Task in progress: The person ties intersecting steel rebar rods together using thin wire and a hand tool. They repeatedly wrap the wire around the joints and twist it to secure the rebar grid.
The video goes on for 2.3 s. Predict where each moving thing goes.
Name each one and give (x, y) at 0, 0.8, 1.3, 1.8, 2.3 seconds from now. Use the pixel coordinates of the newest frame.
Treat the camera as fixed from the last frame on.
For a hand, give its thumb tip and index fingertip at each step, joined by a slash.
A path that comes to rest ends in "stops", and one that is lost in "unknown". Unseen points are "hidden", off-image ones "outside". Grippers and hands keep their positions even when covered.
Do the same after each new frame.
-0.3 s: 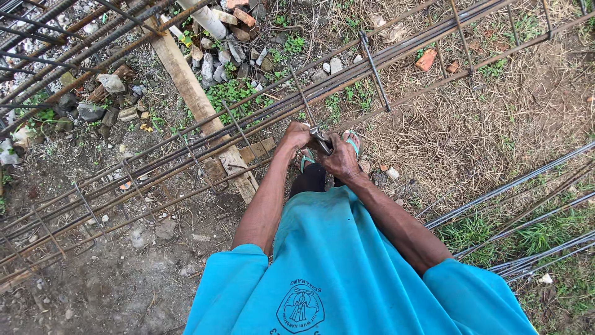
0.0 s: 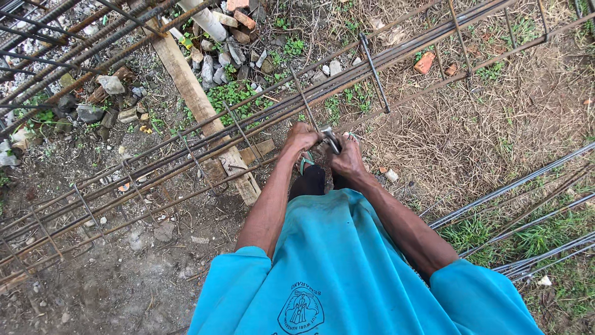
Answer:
metal pincers with red handles: (334, 144) (318, 172) (336, 155) (342, 161) (355, 160)
right hand: (326, 147)/(331, 149) (310, 154)/(308, 159) (325, 147)/(325, 150) (332, 147)/(331, 148) (347, 159)/(354, 139)

